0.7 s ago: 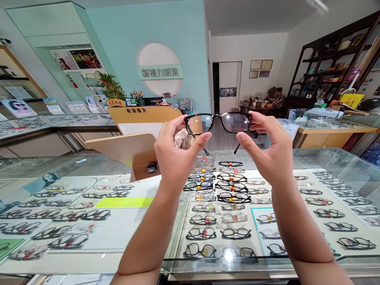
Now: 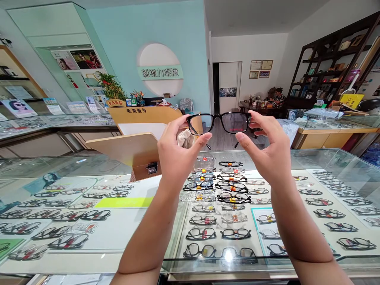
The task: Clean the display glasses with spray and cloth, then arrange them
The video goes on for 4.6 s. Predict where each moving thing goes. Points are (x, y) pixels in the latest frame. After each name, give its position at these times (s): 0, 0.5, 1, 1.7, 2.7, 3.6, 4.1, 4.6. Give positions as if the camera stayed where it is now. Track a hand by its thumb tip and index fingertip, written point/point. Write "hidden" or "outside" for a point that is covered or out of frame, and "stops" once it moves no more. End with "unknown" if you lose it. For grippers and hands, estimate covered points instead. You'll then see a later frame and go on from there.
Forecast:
black-framed glasses: (218, 123) (221, 122) (217, 121) (226, 127) (220, 127) (221, 124) (224, 130) (225, 130)
beige cleaning cloth: (185, 140) (187, 140) (184, 140) (190, 142) (185, 142) (193, 151) (197, 148) (198, 151)
left hand: (212, 134)/(190, 116) (212, 135)/(192, 114) (211, 135)/(183, 109) (217, 139)/(191, 112) (214, 138)/(188, 122) (208, 131)/(193, 126) (227, 142)/(192, 126) (217, 136)/(195, 126)
right hand: (237, 135)/(243, 112) (238, 135)/(248, 105) (242, 133)/(248, 105) (261, 119)/(255, 118) (254, 119)/(252, 128) (249, 126)/(244, 127) (227, 135)/(225, 130) (224, 141)/(224, 134)

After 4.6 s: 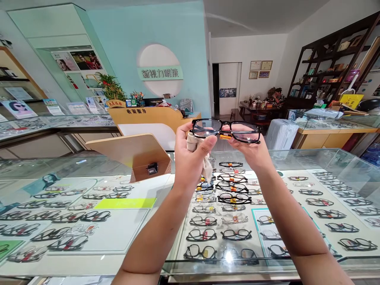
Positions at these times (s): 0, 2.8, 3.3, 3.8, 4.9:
black-framed glasses: (226, 131) (205, 166) stops
clear-framed glasses: hidden (201, 159) (200, 152) (218, 147) (218, 145)
right hand: (225, 141)/(225, 135) (203, 160)/(206, 156) (203, 155)/(206, 154) (220, 151)/(217, 148) (223, 152)/(213, 153)

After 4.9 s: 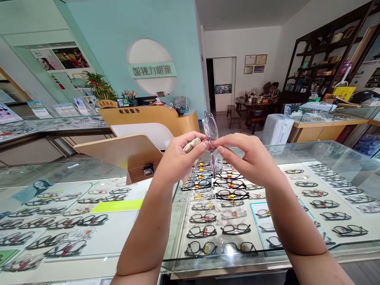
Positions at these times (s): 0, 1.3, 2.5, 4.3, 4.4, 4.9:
clear-framed glasses: (212, 142) (210, 138) (217, 135) (239, 119) (239, 120) (230, 128)
beige cleaning cloth: (192, 146) (194, 143) (193, 144) hidden hidden (187, 166)
small white spray bottle: hidden hidden hidden hidden (175, 145) (180, 129)
left hand: (214, 142)/(208, 146) (220, 142)/(213, 138) (201, 139)/(207, 137) unknown
right hand: (217, 150)/(206, 151) (210, 142)/(214, 144) (219, 136)/(226, 142) (239, 120)/(245, 128) (239, 120)/(245, 128) (228, 127)/(235, 133)

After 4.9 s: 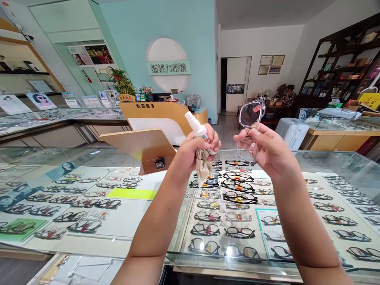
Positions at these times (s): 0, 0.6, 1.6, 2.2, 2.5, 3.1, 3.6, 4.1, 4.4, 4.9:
clear-framed glasses: (249, 131) (232, 142) (241, 132) (244, 134) (242, 140) (244, 141) (248, 136) (249, 131) (248, 132) (240, 135)
beige cleaning cloth: (203, 165) (204, 166) hidden hidden hidden hidden (202, 149) (233, 159) (225, 155) (224, 156)
small white spray bottle: (197, 127) (212, 142) (219, 152) (189, 144) (180, 155) (178, 158) stops
left hand: (212, 144)/(208, 141) (211, 125)/(215, 154) (235, 145)/(214, 161) (194, 145)/(191, 147) (184, 159)/(182, 159) (184, 160)/(177, 160) (198, 143)/(188, 129) (242, 139)/(231, 137) (234, 135)/(223, 132) (237, 140)/(226, 137)
right hand: (249, 129)/(253, 135) (233, 142)/(234, 148) (241, 130)/(243, 136) (247, 128)/(244, 137) (247, 135)/(246, 142) (249, 134)/(248, 141) (254, 132)/(252, 139) (254, 126)/(251, 135) (251, 127)/(249, 135) (243, 133)/(242, 141)

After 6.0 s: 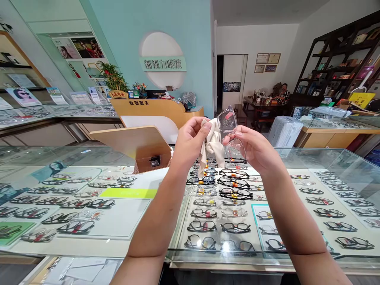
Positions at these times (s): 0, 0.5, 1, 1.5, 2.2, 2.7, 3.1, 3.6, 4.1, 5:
clear-framed glasses: (232, 135) (232, 132) (238, 128) (244, 128) (242, 131) (237, 132) (239, 133) (234, 135) (228, 134) (221, 142)
beige cleaning cloth: (213, 144) (213, 150) (221, 148) (222, 142) (219, 150) (219, 160) (213, 162) (213, 162) (207, 162) (203, 167)
left hand: (217, 121)/(210, 123) (223, 127)/(217, 127) (230, 143)/(231, 133) (215, 128)/(216, 136) (214, 146)/(215, 151) (224, 152)/(219, 154) (223, 142)/(216, 148) (222, 137)/(212, 143) (220, 133)/(211, 137) (206, 145)/(199, 144)
right hand: (233, 130)/(237, 138) (234, 128)/(236, 136) (240, 124)/(239, 132) (245, 124)/(248, 132) (238, 130)/(245, 136) (235, 131)/(240, 137) (237, 131)/(242, 137) (235, 133)/(239, 139) (227, 132)/(231, 138) (225, 140)/(228, 146)

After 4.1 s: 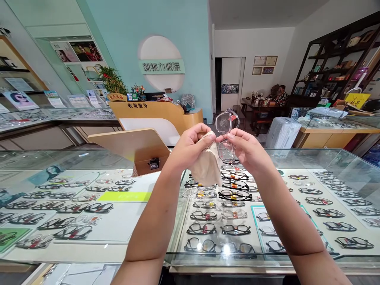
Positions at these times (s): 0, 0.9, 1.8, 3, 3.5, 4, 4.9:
clear-framed glasses: (226, 136) (219, 144) (240, 124) (235, 125) (231, 127) stops
beige cleaning cloth: (206, 164) (202, 168) (236, 159) (231, 163) stops
left hand: (219, 135)/(210, 139) (205, 147)/(197, 146) (232, 139)/(224, 134) (241, 149)/(239, 142) (228, 132)/(233, 135) (239, 140)/(235, 132) (229, 133)/(231, 133)
right hand: (225, 134)/(229, 140) (224, 141)/(227, 148) (240, 126)/(243, 132) (237, 128)/(238, 133) (233, 128)/(234, 135) stops

